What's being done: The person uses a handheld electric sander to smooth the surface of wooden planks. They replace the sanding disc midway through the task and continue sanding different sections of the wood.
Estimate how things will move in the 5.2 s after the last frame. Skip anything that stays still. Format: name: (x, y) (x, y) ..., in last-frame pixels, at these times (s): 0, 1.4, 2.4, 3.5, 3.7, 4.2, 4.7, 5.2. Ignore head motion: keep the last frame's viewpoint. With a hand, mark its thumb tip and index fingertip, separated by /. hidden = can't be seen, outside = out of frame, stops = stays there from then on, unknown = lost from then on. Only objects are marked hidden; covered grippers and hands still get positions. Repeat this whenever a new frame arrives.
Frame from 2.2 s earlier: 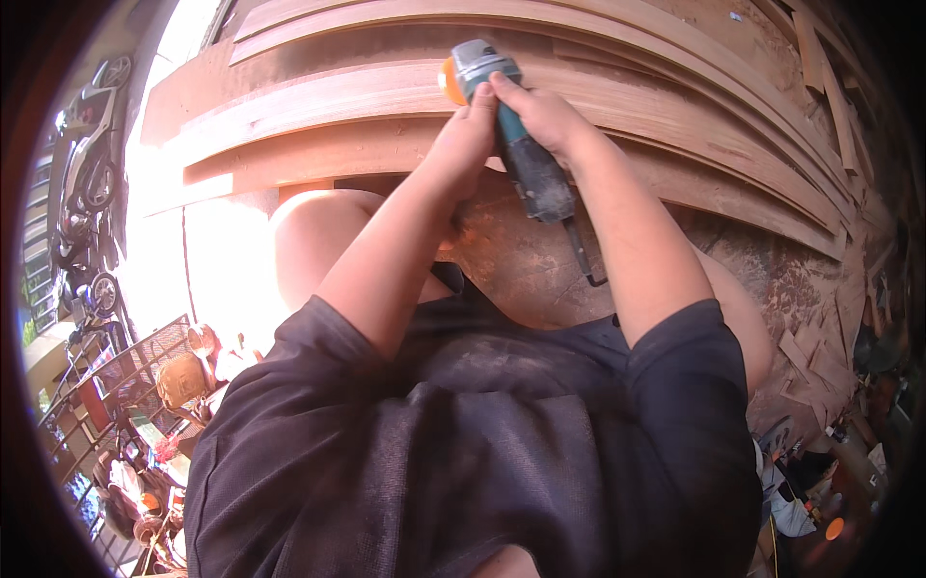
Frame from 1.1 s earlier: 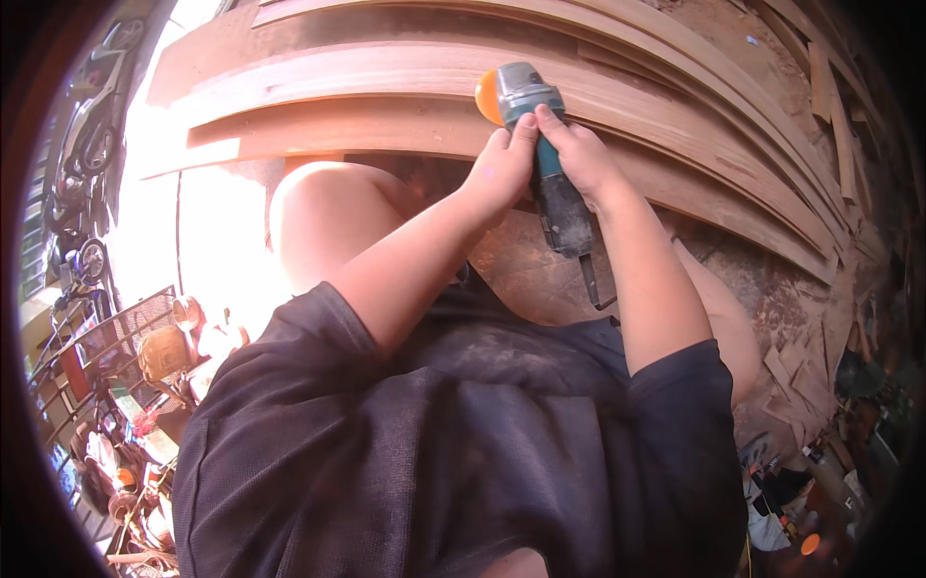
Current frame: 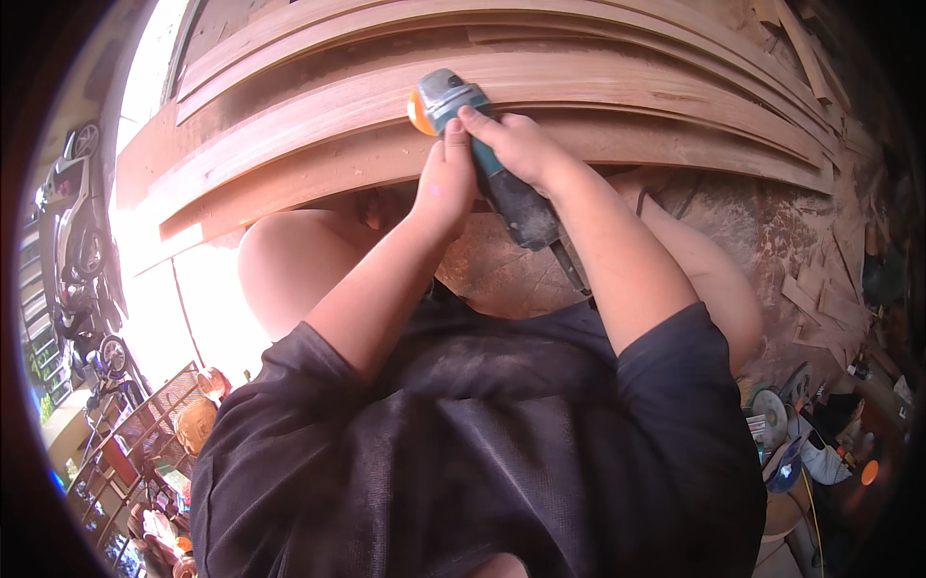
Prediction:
teal electric sander with orange disc: (489, 159) (699, 159) (709, 140) (721, 150) (698, 154) (634, 159) (694, 157) (598, 152)
left hand: (453, 119)/(472, 140) (710, 123)/(680, 141) (715, 103)/(695, 140) (732, 118)/(709, 150) (708, 120)/(681, 140) (623, 118)/(619, 137) (707, 119)/(679, 147) (580, 109)/(580, 128)
right hand: (463, 109)/(469, 144) (716, 124)/(686, 133) (722, 102)/(693, 114) (737, 115)/(708, 124) (716, 116)/(682, 128) (636, 112)/(616, 146) (715, 119)/(684, 130) (585, 106)/(578, 135)

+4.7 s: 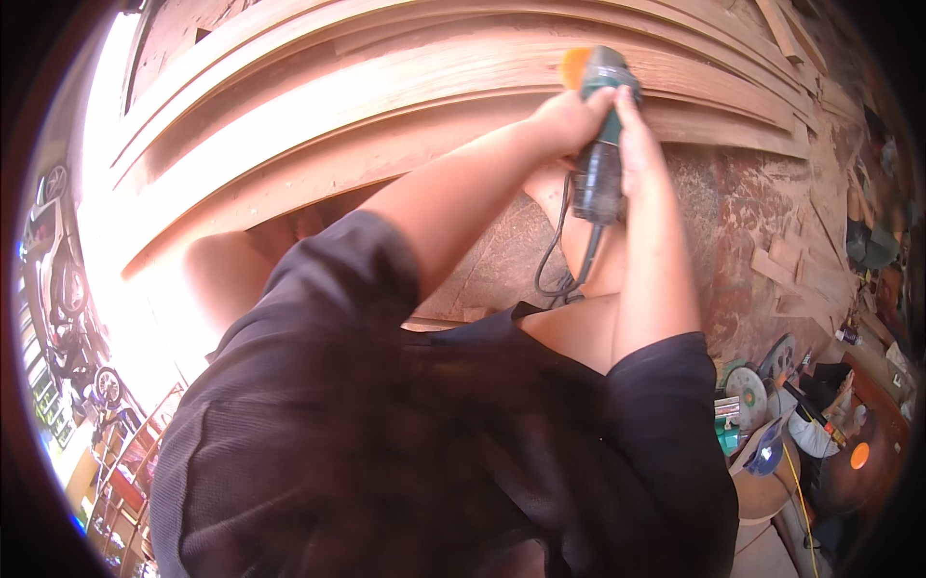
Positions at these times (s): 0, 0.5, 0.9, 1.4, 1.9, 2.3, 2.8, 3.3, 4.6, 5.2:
teal electric sander with orange disc: (603, 133) (473, 149) (626, 137) (428, 143) (616, 120) (447, 118) (438, 114) (497, 141) (638, 154) (504, 140)
long thin wooden plank: (449, 72) (449, 72) (449, 72) (449, 72) (449, 72) (449, 72) (449, 72) (449, 72) (314, 99) (274, 123)
left hand: (610, 87)/(587, 123) (436, 110)/(454, 125) (637, 95)/(615, 125) (380, 107)/(406, 108) (621, 80)/(600, 117) (419, 74)/(436, 103) (401, 79)/(420, 99) (487, 92)/(485, 127) (397, 114)/(400, 75) (198, 186)/(190, 157)
right hand: (624, 85)/(592, 103) (442, 103)/(456, 133) (644, 91)/(614, 108) (389, 92)/(409, 125) (631, 75)/(599, 95) (429, 58)/(429, 92) (405, 61)/(411, 99) (502, 83)/(481, 107) (710, 151)/(622, 107) (566, 101)/(494, 111)

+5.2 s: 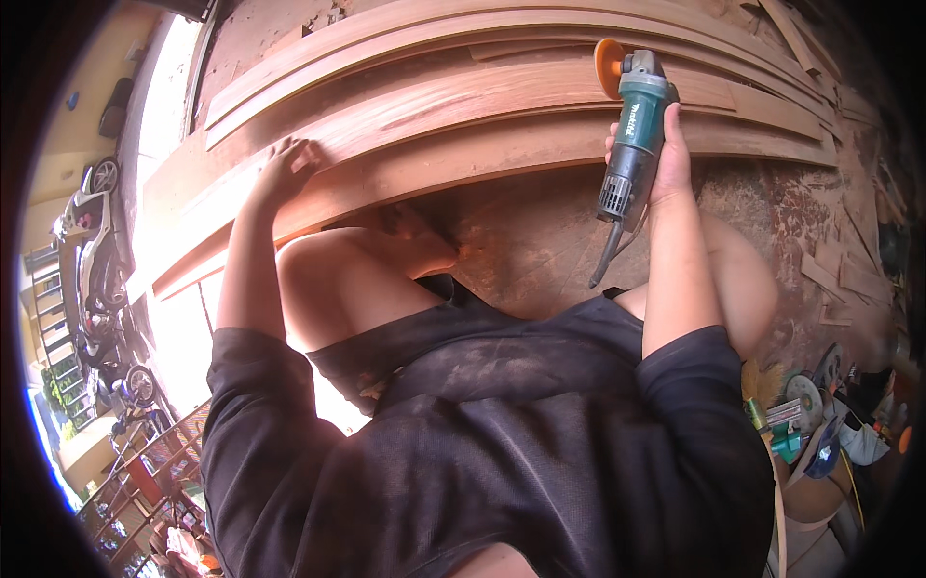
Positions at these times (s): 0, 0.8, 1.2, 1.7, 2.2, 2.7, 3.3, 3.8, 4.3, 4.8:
teal electric sander with orange disc: (637, 133) (482, 162) (614, 149) (523, 149) (610, 151) (545, 155) (616, 153) (491, 142) (637, 117) (506, 123)
long thin wooden plank: (398, 116) (422, 118) stops
left hand: (313, 162)/(306, 133) (445, 123)/(473, 140) (607, 108)/(605, 140) (494, 104)/(509, 129) (599, 107)/(594, 137) (525, 114)/(524, 139) (609, 110)/(605, 143) (457, 101)/(474, 130) (629, 74)/(629, 109) (473, 83)/(487, 111)
right hand: (681, 104)/(626, 111) (454, 116)/(462, 144) (615, 105)/(596, 129) (506, 97)/(505, 133) (607, 100)/(590, 128) (534, 109)/(525, 140) (617, 108)/(598, 133) (462, 95)/(472, 128) (636, 70)/(616, 97) (485, 74)/(484, 111)

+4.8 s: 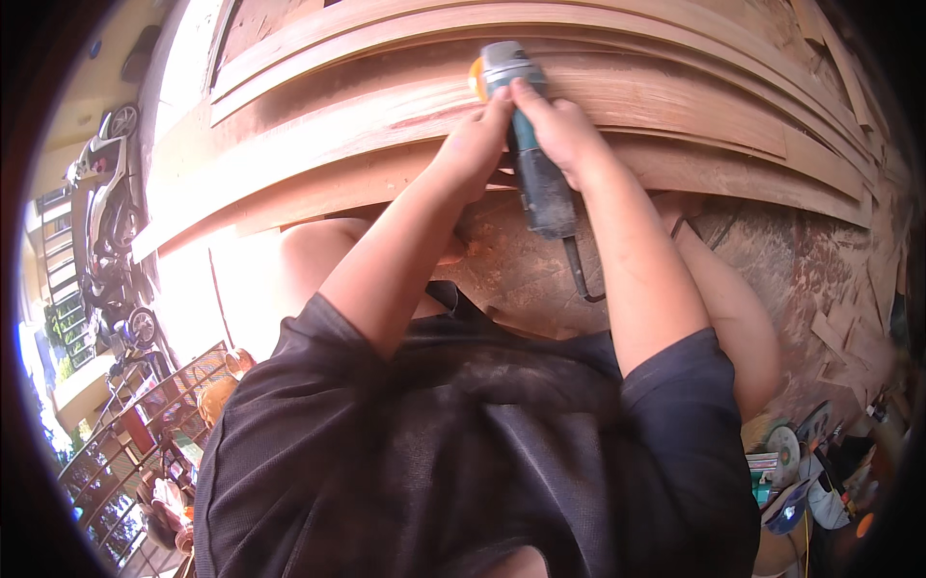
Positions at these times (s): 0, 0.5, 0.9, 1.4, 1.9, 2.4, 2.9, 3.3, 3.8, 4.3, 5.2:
teal electric sander with orange disc: (531, 139) (635, 139) (563, 135) (539, 144) (539, 143) (593, 153) (675, 154) (550, 150) (721, 167) (524, 160) (636, 176)
left hand: (499, 89)/(513, 117) (623, 91)/(620, 129) (548, 84)/(555, 117) (509, 102)/(519, 130) (515, 97)/(523, 123) (569, 109)/(570, 136) (686, 107)/(665, 138) (526, 98)/(542, 117) (726, 129)/(706, 153) (486, 114)/(504, 129) (629, 133)/(611, 155)
right hand: (514, 81)/(508, 120) (635, 84)/(609, 110) (562, 77)/(544, 108) (516, 87)/(514, 125) (531, 89)/(518, 112) (582, 97)/(567, 130) (696, 108)/(664, 120) (537, 94)/(547, 124) (737, 125)/(709, 140) (497, 111)/(516, 130) (642, 129)/(620, 150)

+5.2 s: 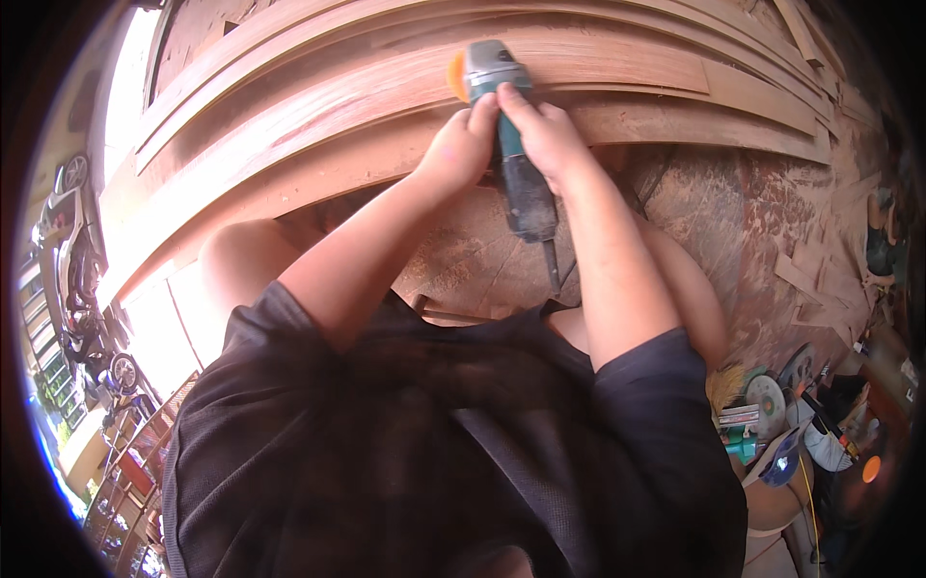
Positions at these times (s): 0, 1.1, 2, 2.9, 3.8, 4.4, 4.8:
teal electric sander with orange disc: (512, 139) (488, 137) (555, 117) (631, 116) (558, 98) (382, 144) (491, 136)
left hand: (490, 96)/(489, 123) (456, 92)/(464, 113) (541, 73)/(538, 100) (630, 72)/(619, 116) (535, 56)/(545, 92) (340, 114)/(376, 124) (462, 100)/(479, 126)
right hand: (501, 88)/(493, 116) (469, 79)/(471, 121) (556, 61)/(535, 91) (641, 69)/(605, 91) (547, 44)/(533, 79) (346, 103)/(376, 129) (463, 88)/(475, 125)

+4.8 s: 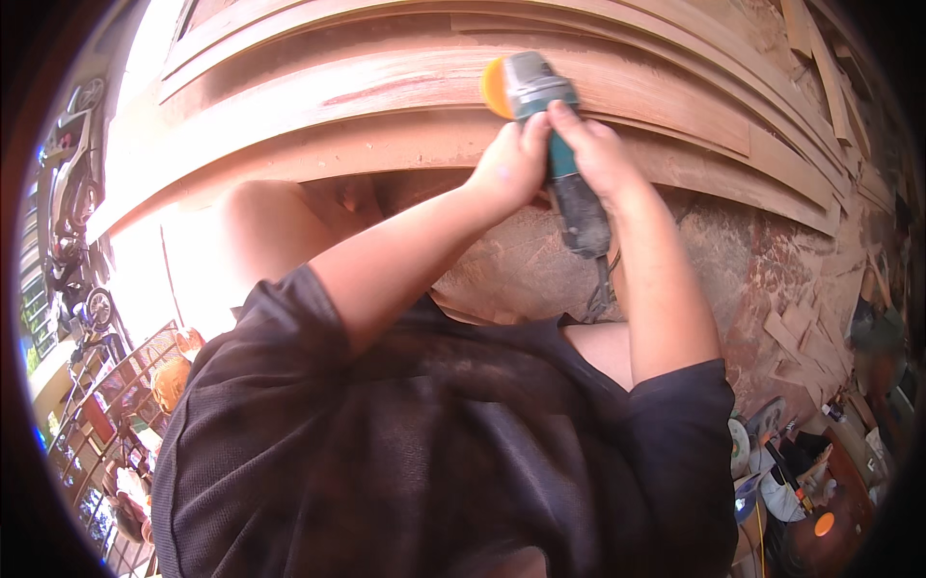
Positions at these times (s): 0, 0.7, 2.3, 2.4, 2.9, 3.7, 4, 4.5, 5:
teal electric sander with orange disc: (558, 153) (506, 157) (711, 253) (704, 254) (707, 258) (591, 191) (546, 159) (527, 154) (536, 147)
long thin wooden plank: (402, 82) (402, 82) (262, 129) (267, 126) (236, 131) (282, 109) stops
left hand: (543, 112)/(544, 139) (485, 114)/(496, 134) (299, 136)/(300, 93) (313, 136)/(307, 90) (338, 131)/(318, 74) (609, 156)/(583, 180) (547, 106)/(535, 135) (512, 104)/(511, 130) (541, 92)/(535, 123)
right hand: (550, 101)/(541, 136) (499, 105)/(490, 136) (774, 286)/(719, 216) (771, 277)/(711, 212) (777, 283)/(722, 210) (633, 150)/(598, 149) (559, 101)/(531, 118) (525, 96)/(507, 128) (556, 91)/(529, 113)

